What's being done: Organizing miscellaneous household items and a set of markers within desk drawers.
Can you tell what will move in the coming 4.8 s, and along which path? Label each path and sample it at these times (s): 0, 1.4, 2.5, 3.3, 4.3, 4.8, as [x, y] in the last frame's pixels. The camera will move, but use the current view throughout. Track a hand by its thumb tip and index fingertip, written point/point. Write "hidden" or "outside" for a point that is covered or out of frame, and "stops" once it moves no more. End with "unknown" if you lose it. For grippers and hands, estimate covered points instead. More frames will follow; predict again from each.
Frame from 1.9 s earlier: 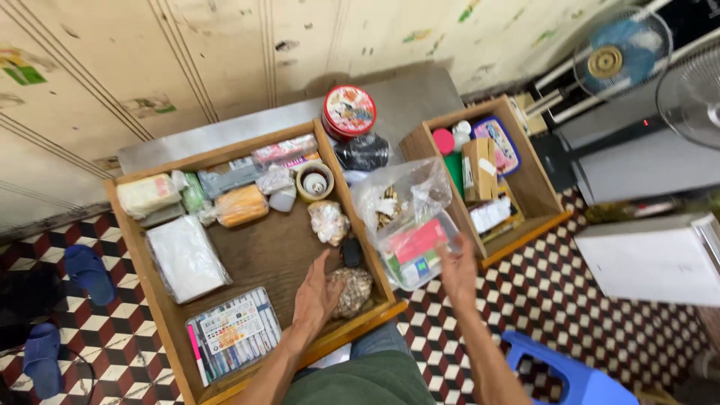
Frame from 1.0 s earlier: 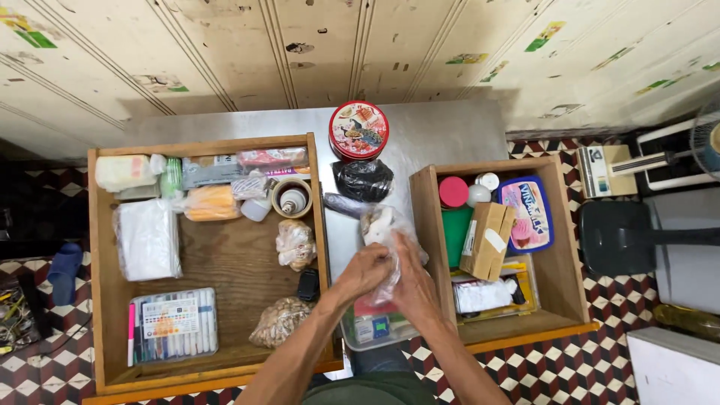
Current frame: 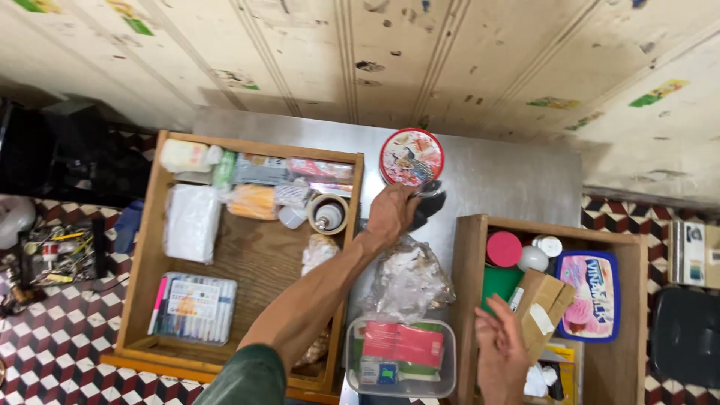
black plastic bundle: [424, 205] [235, 262] [227, 233] [206, 210] [231, 203] [223, 196]
orange packet in clear wrap: [252, 201] [202, 209] [208, 275] [208, 275] [208, 275] [227, 271]
left hand: [418, 200]/[417, 191] [217, 278]/[217, 274] [209, 243]/[215, 236] [204, 223]/[212, 215] [201, 205]/[209, 206] [245, 231]/[241, 215]
right hand: [481, 324]/[491, 302] [203, 224]/[194, 187] [219, 200]/[213, 178] [211, 198]/[230, 195] [246, 227]/[248, 228] [260, 292]/[284, 280]

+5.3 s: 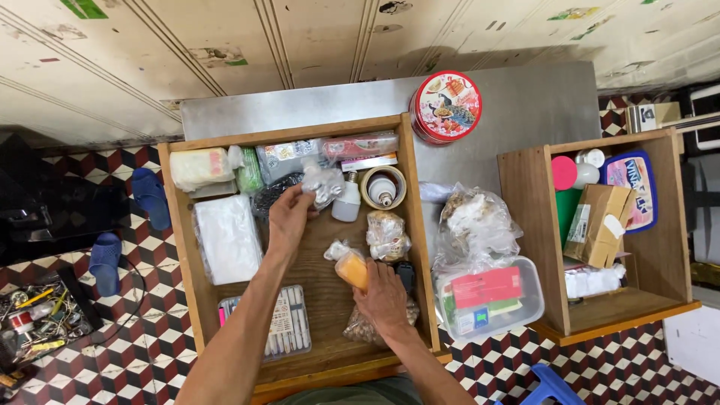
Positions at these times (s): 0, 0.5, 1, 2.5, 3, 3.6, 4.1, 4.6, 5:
black plastic bundle: [273, 199] [284, 199] [294, 200] stops
orange packet in clear wrap: [353, 270] [369, 276] [326, 289] [316, 388] [345, 360] [342, 300] [341, 305] [289, 305] [289, 311]
clear bag of brown nuts: [366, 325] [366, 325] [366, 325] [366, 325] [366, 325] [379, 338] [378, 329] [350, 340] [355, 341]
left hand: [309, 194]/[308, 185] [330, 217]/[323, 188] [334, 288]/[316, 267] [262, 324]/[259, 312] [228, 294]/[236, 288] [346, 300]/[324, 283] [342, 307]/[329, 293] [289, 308]/[286, 294] [287, 312]/[284, 296]
right hand: [356, 289]/[371, 259] [366, 293]/[387, 262] [350, 334]/[361, 299] [334, 381]/[346, 322] [361, 354]/[372, 314] [386, 346]/[390, 317] [402, 345]/[409, 326] [363, 351]/[357, 324] [389, 325]/[391, 312]

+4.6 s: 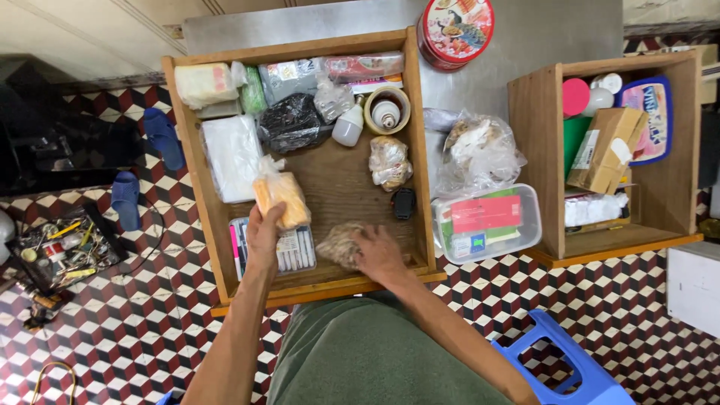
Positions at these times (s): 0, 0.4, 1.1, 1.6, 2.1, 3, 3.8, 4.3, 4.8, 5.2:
orange packet in clear wrap: [281, 199] [285, 204] [349, 197] [342, 190] [355, 199] [317, 201] [384, 186] [383, 183] stops
small black device: [404, 202] [404, 202] [404, 202] [400, 195] [395, 224] [364, 214] stops
small clear bag of beige pieces: [389, 162] [389, 162] [389, 162] [389, 162] [389, 162] [388, 156] [375, 151] stops
left hand: [282, 206]/[281, 197] [281, 210]/[280, 200] [350, 205]/[342, 193] [341, 194]/[328, 186] [351, 204]/[338, 188] [310, 207]/[296, 194] [388, 194]/[370, 190] [373, 185]/[344, 164] [373, 170]/[337, 133] [377, 164]/[348, 136]
right hand: [356, 258]/[352, 234] [382, 232]/[385, 221] [398, 228]/[415, 201] [391, 213]/[418, 179] [388, 235]/[409, 210] [386, 160]/[396, 163] [398, 188]/[403, 187] [393, 194]/[401, 183] [385, 195]/[410, 176] [374, 192]/[386, 168]

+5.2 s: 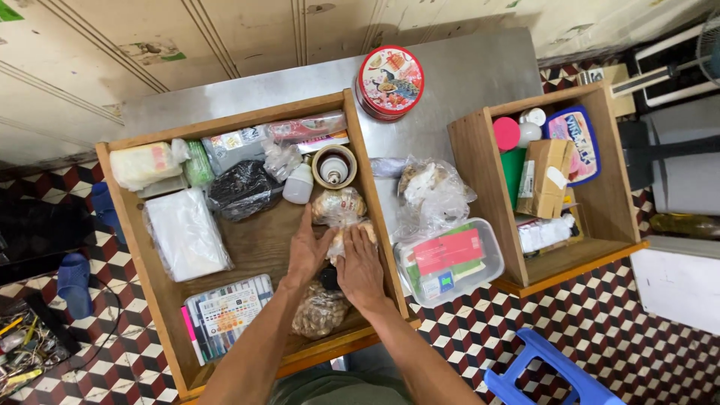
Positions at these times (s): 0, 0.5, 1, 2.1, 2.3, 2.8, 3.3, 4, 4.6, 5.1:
clear bag of brown nuts: [319, 312] [319, 312] [319, 312] [319, 312] [319, 312] [326, 309] [346, 305] [349, 300] stops
small black device: [328, 277] [328, 277] [348, 294] [237, 242] stops
clear plastic marker case: [231, 315] [231, 315] [231, 315] [246, 312] [247, 304] [262, 305] [249, 312] [365, 305] [433, 248] [431, 250]
left hand: [338, 230]/[306, 204] [325, 266]/[316, 247] [368, 307]/[335, 299] [207, 323]/[191, 309] [213, 361]/[182, 346] [231, 347]/[208, 312] [224, 354]/[202, 318] [341, 329]/[342, 312] [429, 285]/[415, 264] [431, 277]/[418, 275]
right hand: [340, 256]/[348, 230] [434, 306]/[436, 282] [474, 317]/[469, 293] [346, 347]/[346, 325] [324, 349]/[325, 324] [316, 351]/[314, 317] [329, 362]/[339, 327] [410, 358]/[416, 321] [502, 278]/[501, 260] [503, 279]/[502, 265]

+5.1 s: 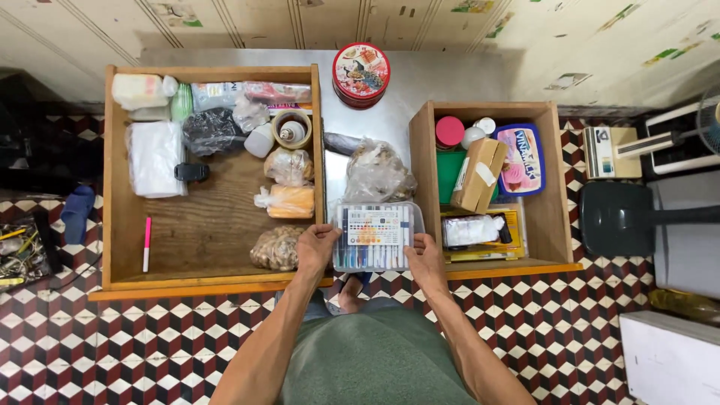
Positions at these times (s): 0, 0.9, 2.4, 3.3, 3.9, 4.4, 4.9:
clear plastic marker case: [376, 236] [375, 252] [360, 227] [370, 229] [367, 236] [341, 245] [341, 238]
left hand: [338, 230]/[330, 229] [352, 236]/[351, 227] [331, 245]/[331, 232] [346, 256]/[329, 232] [327, 246]/[326, 234] [287, 272]/[285, 258] [274, 254]/[283, 246]
right hand: [406, 247]/[412, 237] [427, 215]/[409, 221] [400, 245]/[389, 237] [405, 225]/[410, 214] [397, 243]/[395, 227] [342, 249]/[370, 214] [351, 241]/[375, 215]

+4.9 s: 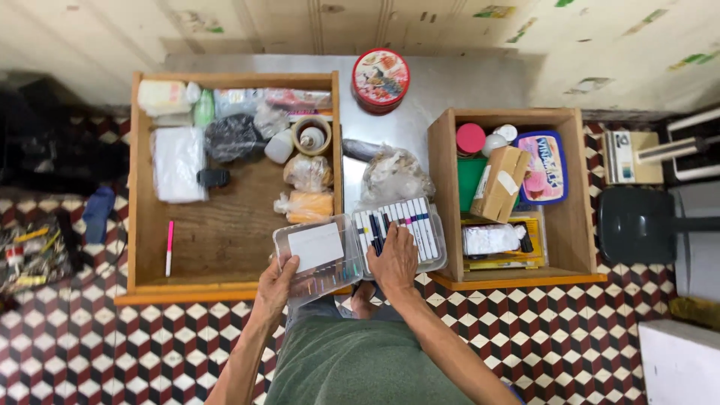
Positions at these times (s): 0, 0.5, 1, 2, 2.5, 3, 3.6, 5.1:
clear plastic marker case: [360, 245] [347, 240] [343, 236] [329, 236] [332, 232] [340, 233] stops
pink and white marker: [170, 247] [170, 247] [170, 247] [172, 236] [257, 217] stops
bunch of dark blue and green markers: [375, 231] [361, 224] [295, 222] [309, 227] [317, 224] [313, 227] [312, 220] [316, 229]
brown and white marker: hidden hidden hidden [288, 246] [288, 246] [296, 246] hidden [300, 227]
left hand: [295, 260]/[302, 252] [285, 245]/[294, 242] [278, 230]/[288, 233] [171, 241]/[159, 237] [268, 224]/[257, 210] [277, 231]/[281, 233] [283, 245]/[267, 219] [280, 231]/[283, 227]
right hand: [370, 248]/[395, 223] [359, 239]/[371, 227] [295, 233]/[306, 229] [303, 243]/[320, 229] [312, 236]/[326, 221] [281, 256]/[298, 253] [286, 230]/[298, 225] [330, 240]/[342, 236]

